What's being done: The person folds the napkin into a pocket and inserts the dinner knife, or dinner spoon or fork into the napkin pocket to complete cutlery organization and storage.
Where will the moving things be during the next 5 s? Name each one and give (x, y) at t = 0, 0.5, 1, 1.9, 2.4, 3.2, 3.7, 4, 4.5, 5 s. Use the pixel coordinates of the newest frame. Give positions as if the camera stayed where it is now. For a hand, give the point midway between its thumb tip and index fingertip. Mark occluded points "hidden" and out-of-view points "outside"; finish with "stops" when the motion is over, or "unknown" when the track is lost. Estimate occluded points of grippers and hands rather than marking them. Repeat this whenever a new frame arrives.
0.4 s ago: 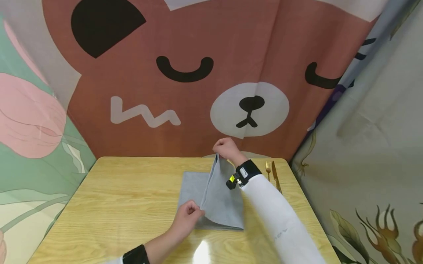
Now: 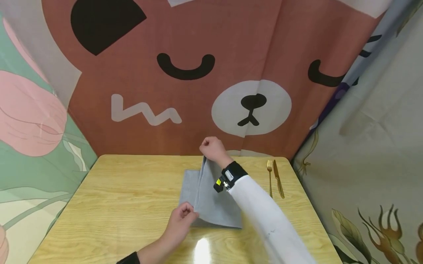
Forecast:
left hand: (198, 216) (183, 221) (179, 227) (176, 229) (175, 229) (191, 208) unknown
right hand: (204, 148) (192, 158) (186, 166) (181, 174) (180, 179) (195, 180) (218, 185) (220, 186) (224, 203) (229, 216)

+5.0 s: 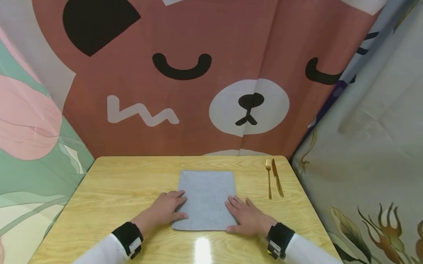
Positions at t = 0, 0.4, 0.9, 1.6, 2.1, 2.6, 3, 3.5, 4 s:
left hand: (189, 207) (188, 188) (189, 183) (185, 184) (179, 190) (178, 200) (178, 209) (176, 219) (181, 229)
right hand: (228, 216) (226, 230) (228, 241) (232, 236) (239, 223) (244, 208) (245, 201) (238, 188) (232, 183)

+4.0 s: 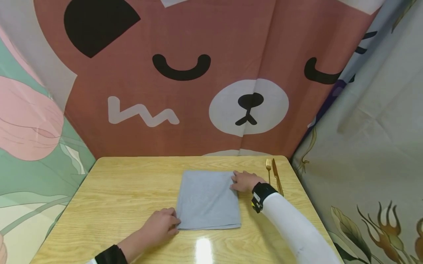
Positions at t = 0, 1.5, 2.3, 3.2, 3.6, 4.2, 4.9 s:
left hand: (182, 228) (188, 230) (187, 231) (186, 230) (186, 230) (203, 231) (228, 228)
right hand: (232, 182) (234, 213) (238, 226) (240, 223) stops

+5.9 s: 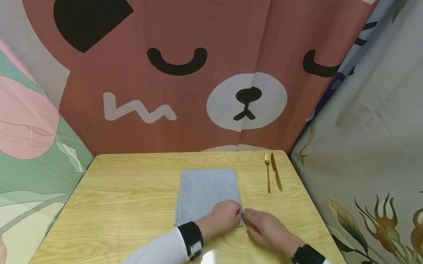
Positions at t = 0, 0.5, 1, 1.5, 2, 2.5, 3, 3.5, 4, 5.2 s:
left hand: (241, 217) (242, 213) (241, 208) (235, 202) (223, 189) (210, 179) (198, 172) (189, 170) (188, 169) (185, 174)
right hand: (247, 221) (240, 230) (238, 237) (238, 238) unknown

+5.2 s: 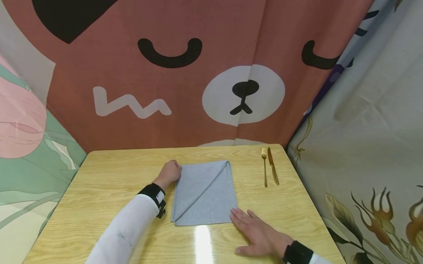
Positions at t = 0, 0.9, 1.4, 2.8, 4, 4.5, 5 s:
left hand: (181, 170) (177, 211) (175, 216) stops

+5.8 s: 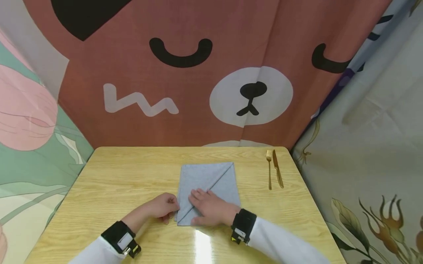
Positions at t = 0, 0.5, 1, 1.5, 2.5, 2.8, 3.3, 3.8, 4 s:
left hand: (179, 209) (184, 186) (189, 180) (187, 194) unknown
right hand: (192, 208) (178, 228) (179, 228) (198, 202) unknown

